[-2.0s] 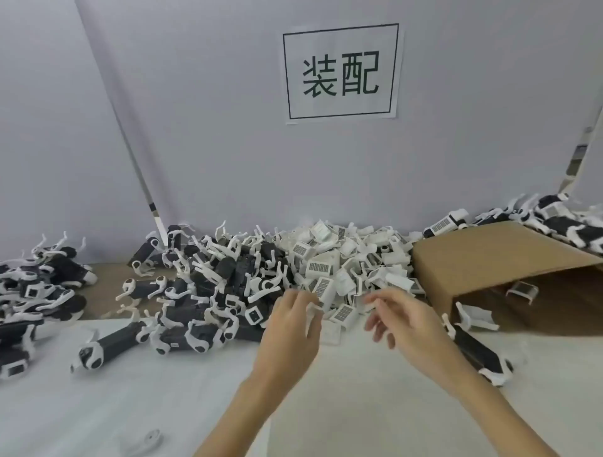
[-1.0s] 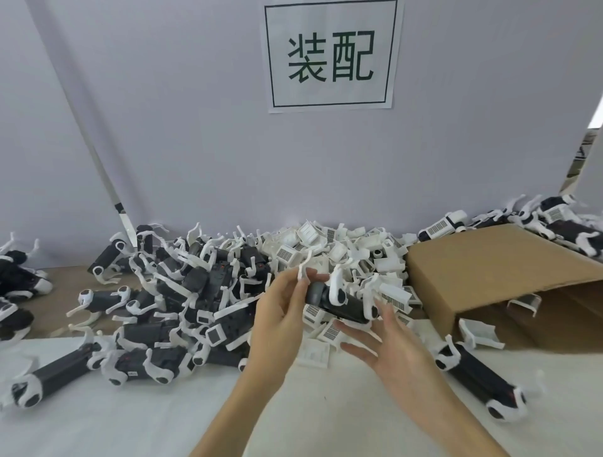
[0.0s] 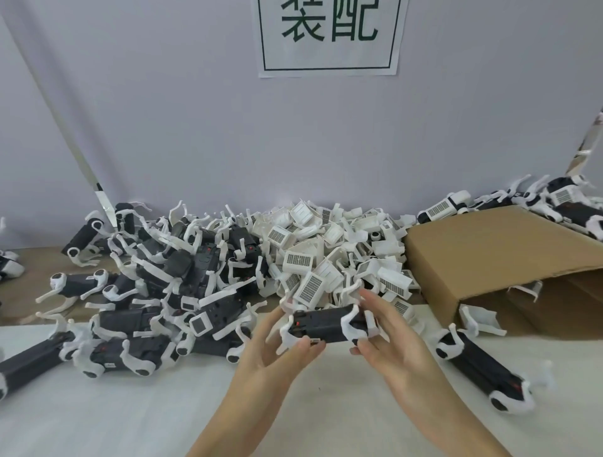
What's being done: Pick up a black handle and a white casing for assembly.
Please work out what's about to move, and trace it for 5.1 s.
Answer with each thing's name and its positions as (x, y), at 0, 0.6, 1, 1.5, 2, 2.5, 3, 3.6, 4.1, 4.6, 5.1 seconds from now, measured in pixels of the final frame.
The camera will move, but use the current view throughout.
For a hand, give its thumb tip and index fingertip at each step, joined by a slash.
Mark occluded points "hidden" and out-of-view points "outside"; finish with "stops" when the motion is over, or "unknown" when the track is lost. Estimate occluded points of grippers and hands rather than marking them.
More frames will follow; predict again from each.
black handle with white legs: (327, 324) (342, 329) (335, 327) (329, 325) (326, 326) (328, 328) (327, 322) (336, 326) (337, 326) (339, 324) (336, 329)
left hand: (312, 349)/(300, 307) (284, 348)/(304, 313) (314, 349)/(308, 310) (298, 325)/(334, 343) (323, 322)/(319, 310) (290, 323)/(303, 325) (278, 310)/(305, 300) (327, 342)/(287, 281) (354, 340)/(318, 280) (300, 301)/(322, 284) (326, 348)/(311, 293)
right hand: (350, 341)/(356, 294) (370, 324)/(357, 305) (346, 343)/(344, 302) (348, 335)/(341, 299) (334, 349)/(333, 315) (361, 331)/(349, 302) (352, 343)/(350, 299) (354, 356)/(362, 301) (366, 334)/(333, 333) (368, 335)/(354, 312) (365, 350)/(368, 299)

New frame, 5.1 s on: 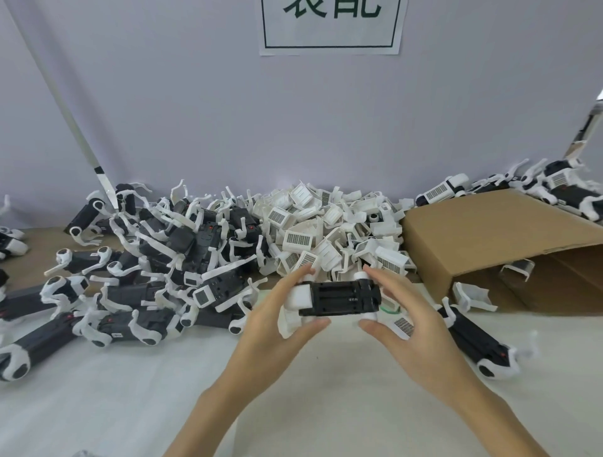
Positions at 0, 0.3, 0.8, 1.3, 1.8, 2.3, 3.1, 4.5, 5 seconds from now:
black handle with white legs: (334, 298) (327, 317) (288, 295) (300, 304) (319, 317) (320, 319) (321, 326) (318, 300) (329, 313)
white vented casing: hidden (327, 292) (342, 292) (355, 293) (367, 282) (364, 286) (325, 309) (327, 306) (340, 318)
left hand: (324, 317)/(311, 267) (309, 295)/(310, 291) (259, 280)/(280, 289) (282, 289)/(287, 300) (294, 302)/(302, 307) (302, 307)/(305, 305) (302, 307)/(308, 292) (315, 304)/(303, 282) (330, 304)/(314, 298)
right hand: (361, 319)/(365, 272) (373, 295)/(339, 316) (345, 317)/(320, 295) (360, 283)/(357, 269) (367, 286)/(358, 265) (362, 289)/(351, 264) (323, 325)/(315, 292) (338, 318)/(333, 288) (344, 301)/(337, 308)

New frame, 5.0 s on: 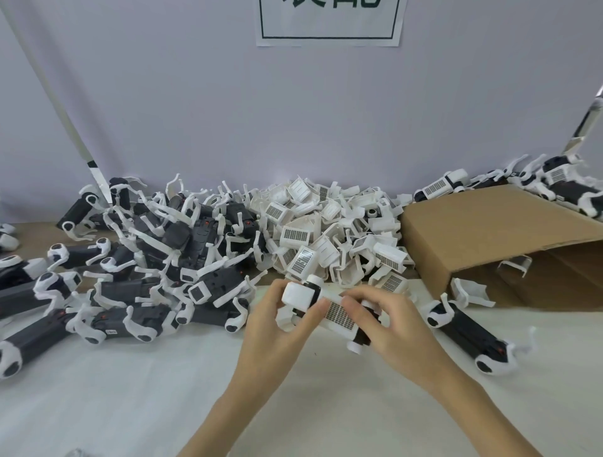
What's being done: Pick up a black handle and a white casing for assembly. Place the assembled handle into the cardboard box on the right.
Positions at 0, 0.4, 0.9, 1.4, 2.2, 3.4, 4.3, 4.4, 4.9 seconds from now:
black handle with white legs: (328, 310) (319, 314) (327, 307) (320, 296) (311, 311) (564, 178) stops
white vented casing: (338, 315) (327, 310) (335, 298) (327, 290) (317, 310) hidden hidden hidden hidden
black handle with white legs: (218, 284) (218, 284) (218, 284) (218, 284) (218, 284) hidden (301, 271) (321, 296) (340, 302)
left hand: (329, 300)/(312, 294) (322, 298)/(303, 298) (321, 299)/(315, 290) (310, 300)/(295, 270) (297, 294)/(296, 284) (248, 308)/(244, 282) (276, 278)/(284, 273) (290, 284)/(297, 282) (324, 327)/(291, 268)
right hand: (343, 298)/(335, 304) (333, 315)/(317, 294) (329, 321)/(326, 280) (348, 303)/(338, 281) (325, 327)/(318, 279) (378, 265)/(357, 283) (336, 300)/(347, 305) (338, 301)/(339, 277) (360, 282)/(342, 292)

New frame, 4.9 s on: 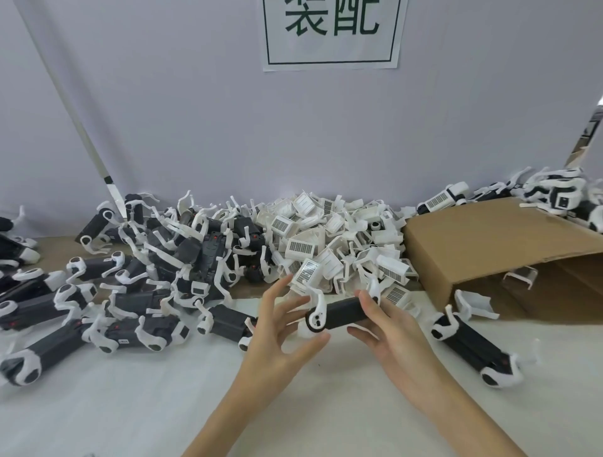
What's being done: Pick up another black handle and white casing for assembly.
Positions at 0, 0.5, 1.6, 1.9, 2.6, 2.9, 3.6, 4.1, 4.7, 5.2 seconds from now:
black handle with white legs: (341, 313) (361, 288) (575, 320) stops
black handle with white legs: (229, 323) (229, 323) (281, 305) (343, 333) (328, 310) (330, 314) (327, 315) (308, 308) (315, 315) (315, 317)
left hand: (327, 337)/(295, 279) (298, 300)/(296, 287) (299, 321)/(310, 292) (334, 333)/(343, 302) (310, 311)/(286, 281) (303, 329)/(303, 288) (302, 313)/(305, 292) (316, 309)/(318, 297) (307, 302)/(327, 299) (308, 317)/(302, 292)
right hand: (361, 294)/(345, 303) (386, 271)/(347, 293) (352, 308)/(327, 315) (354, 307)/(324, 308) (350, 305)/(340, 290) (377, 281)/(336, 303) (337, 323)/(343, 279) (318, 337)/(322, 286) (338, 336)/(327, 302) (325, 332)/(335, 283)

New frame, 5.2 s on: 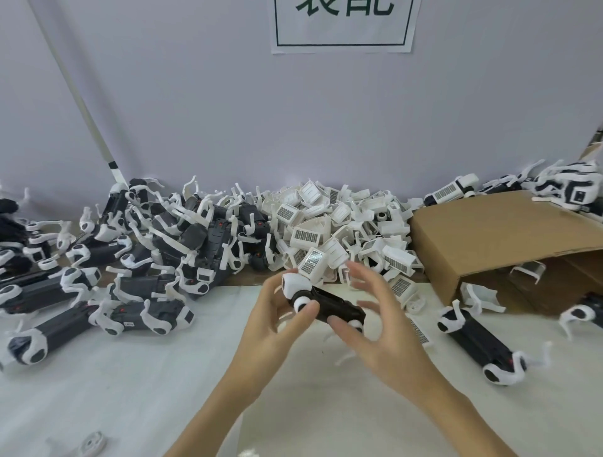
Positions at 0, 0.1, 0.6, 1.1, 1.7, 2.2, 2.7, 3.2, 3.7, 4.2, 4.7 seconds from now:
black handle with white legs: (325, 303) (321, 301) (323, 300) (316, 303) (322, 312) (273, 328) (319, 310) (317, 304) (229, 281) (237, 285) (302, 308)
white vented casing: hidden hidden hidden hidden hidden hidden hidden hidden (289, 306) (298, 298) (370, 289)
left hand: (315, 304)/(308, 280) (310, 305)/(309, 281) (313, 328)/(302, 271) (304, 283)/(306, 302) (301, 287)/(303, 309) (220, 269)/(257, 296) (337, 324)/(302, 275) (285, 284)/(309, 271) (214, 265)/(219, 281) (224, 267)/(228, 281) (293, 283)/(292, 301)
right hand: (331, 321)/(342, 272) (336, 327)/(335, 280) (339, 326)/(346, 263) (345, 302)/(326, 292) (341, 302)/(335, 327) (297, 361)/(297, 302) (338, 335)/(331, 290) (336, 331)/(331, 292) (337, 330)/(321, 302) (298, 307)/(305, 283) (388, 287)/(369, 278)

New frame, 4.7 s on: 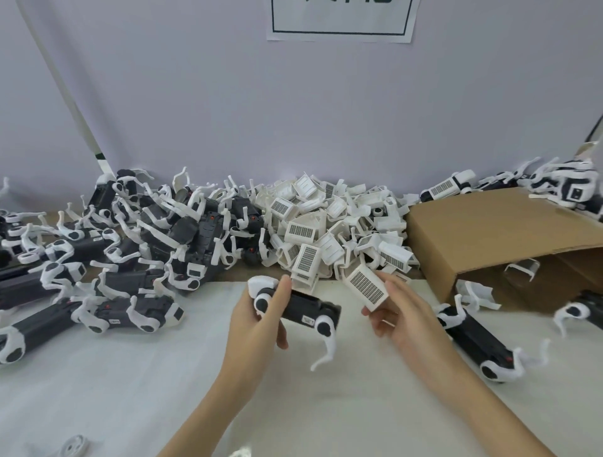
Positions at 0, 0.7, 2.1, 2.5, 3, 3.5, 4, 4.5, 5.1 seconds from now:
black handle with white legs: (297, 305) (319, 322) (331, 315) (335, 309) (320, 306) (323, 317) (323, 320) (346, 331) (344, 320)
white vented casing: (367, 286) (352, 293) (335, 301) (345, 300) (329, 312) (331, 323) (332, 325) (352, 327) hidden
left hand: (287, 280)/(286, 298) (292, 296)/(304, 305) (329, 317)/(328, 288) (325, 316)/(331, 290) (321, 313)/(304, 283) (324, 321)/(309, 296) (328, 318)/(314, 297) (322, 324)/(317, 286) (377, 350)/(343, 295)
right hand: (384, 284)/(365, 274) (346, 313)/(343, 281) (334, 329)/(333, 289) (370, 294)/(339, 284) (331, 326)/(343, 277) (323, 342)/(336, 282) (326, 332)/(338, 275) (359, 310)/(345, 280) (346, 343)/(333, 288)

